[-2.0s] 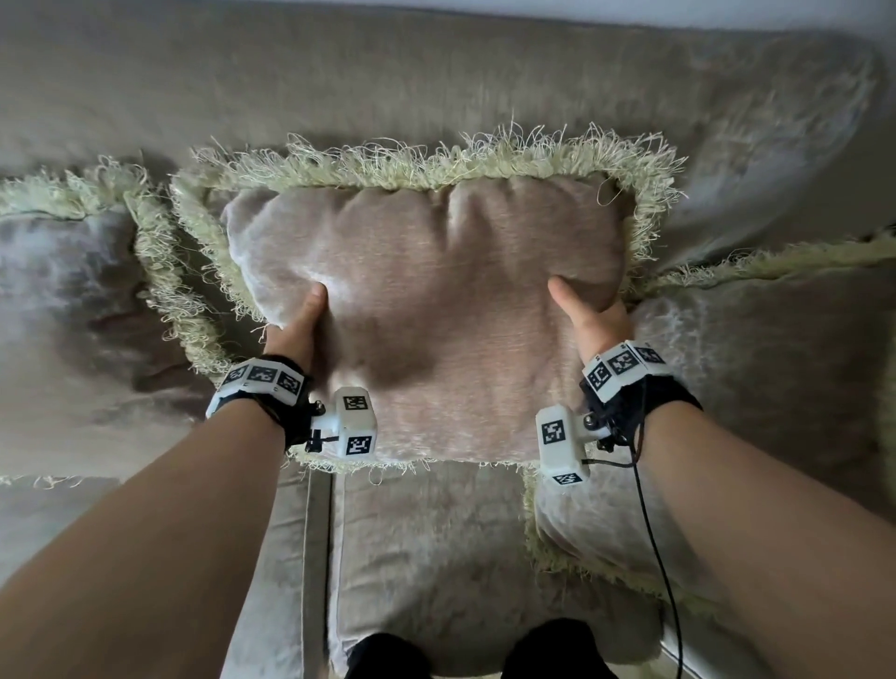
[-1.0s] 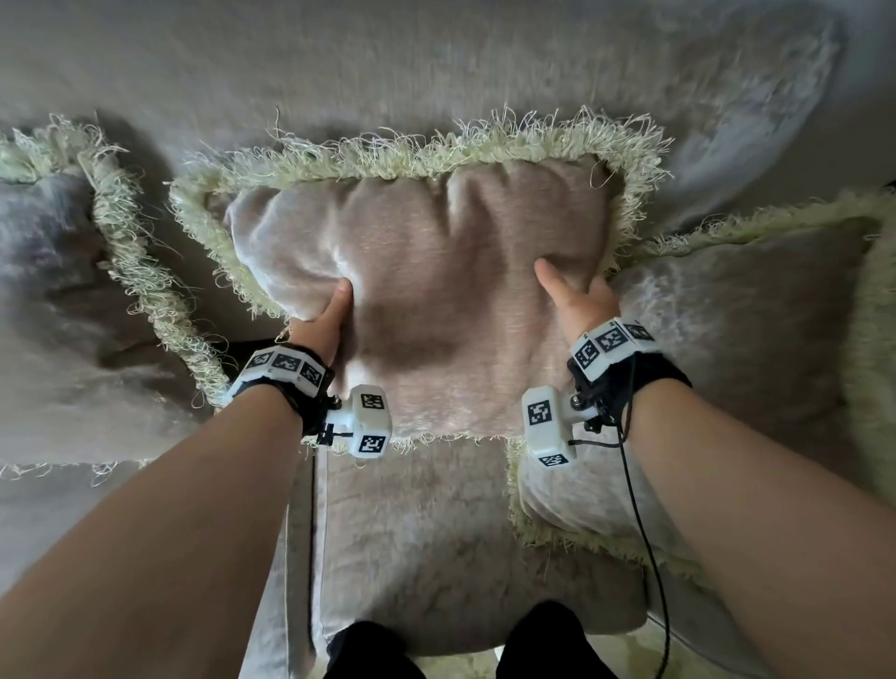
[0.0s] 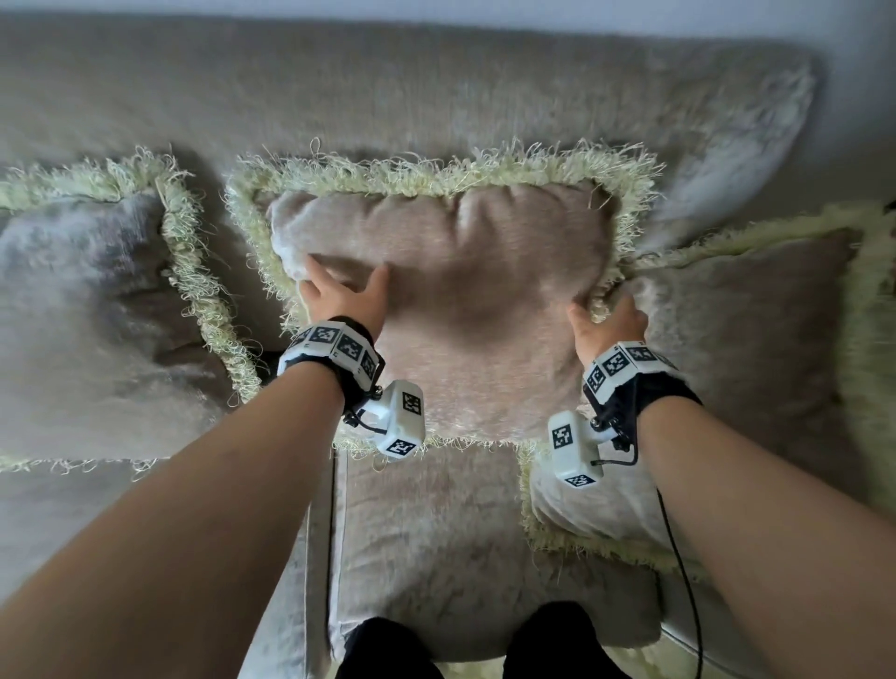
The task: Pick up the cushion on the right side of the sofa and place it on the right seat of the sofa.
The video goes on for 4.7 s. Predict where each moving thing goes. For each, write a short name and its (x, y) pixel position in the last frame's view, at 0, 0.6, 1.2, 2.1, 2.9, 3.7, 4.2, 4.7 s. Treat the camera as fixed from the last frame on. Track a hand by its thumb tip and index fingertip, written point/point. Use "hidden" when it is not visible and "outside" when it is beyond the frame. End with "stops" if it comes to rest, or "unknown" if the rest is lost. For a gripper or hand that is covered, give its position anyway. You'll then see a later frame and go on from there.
taupe velvet cushion with pale green fringe: (448, 305) (512, 310) stops
taupe velvet cushion with pale green fringe: (721, 385) (721, 385) (732, 407) outside outside hidden hidden hidden
left hand: (389, 256)/(308, 255) (636, 332)/(566, 300) (638, 336)/(564, 314) (816, 336)/(712, 309) outside/(853, 62) unknown
right hand: (573, 304)/(626, 292) (776, 374)/(861, 364) (775, 361)/(794, 379) outside unknown

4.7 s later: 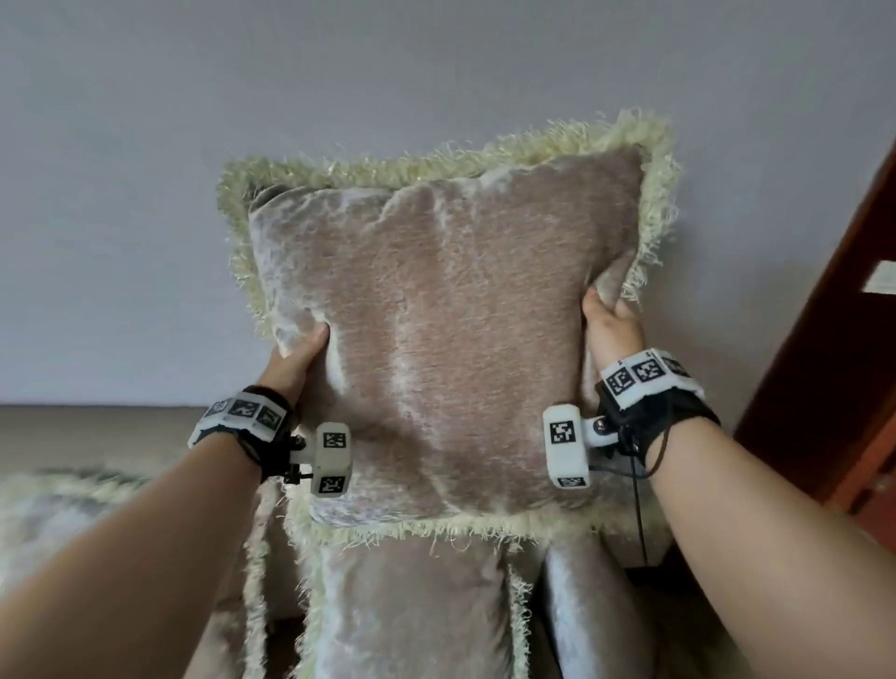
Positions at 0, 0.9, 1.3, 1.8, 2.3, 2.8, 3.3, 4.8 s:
taupe velvet cushion with pale green fringe: (451, 339) (70, 469) hidden hidden hidden hidden hidden hidden
left hand: (319, 317)/(307, 338) outside unknown
right hand: (586, 286)/(576, 295) (252, 329)/(265, 340) outside unknown

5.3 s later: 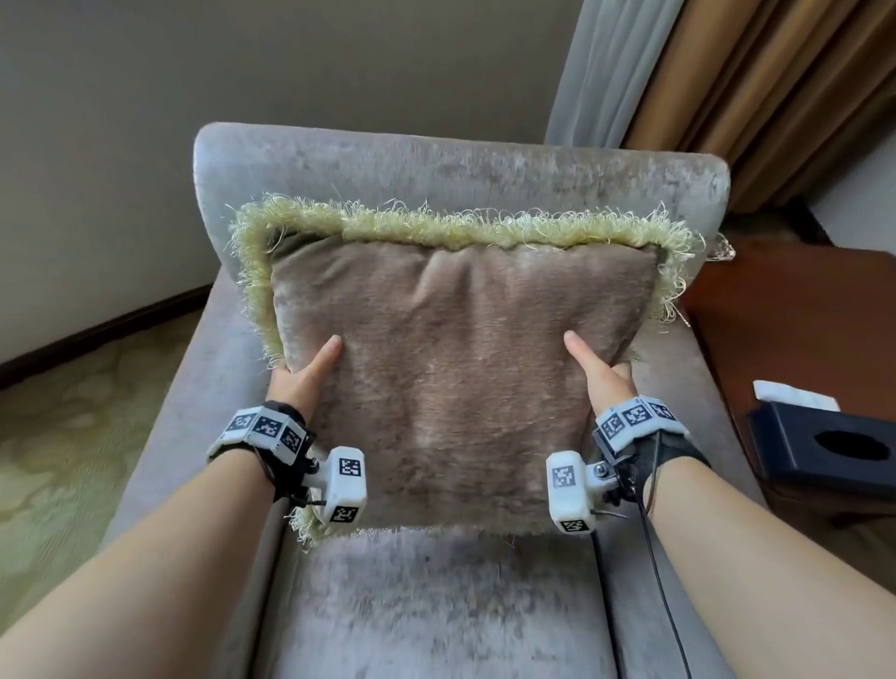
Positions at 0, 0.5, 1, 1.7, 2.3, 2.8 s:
taupe velvet cushion with pale green fringe: (459, 378) (457, 368) (451, 350) (457, 345) (453, 333) (457, 331)
left hand: (349, 327)/(316, 353) (363, 319)/(329, 351) (352, 320)/(320, 342) (345, 304)/(306, 335) (328, 304)/(310, 322) (316, 306)/(308, 323)
right hand: (571, 334)/(601, 360) (542, 333)/(573, 360) (542, 322)/(569, 339) (567, 337)/(572, 351) (559, 331)/(557, 340) (583, 339)/(583, 345)

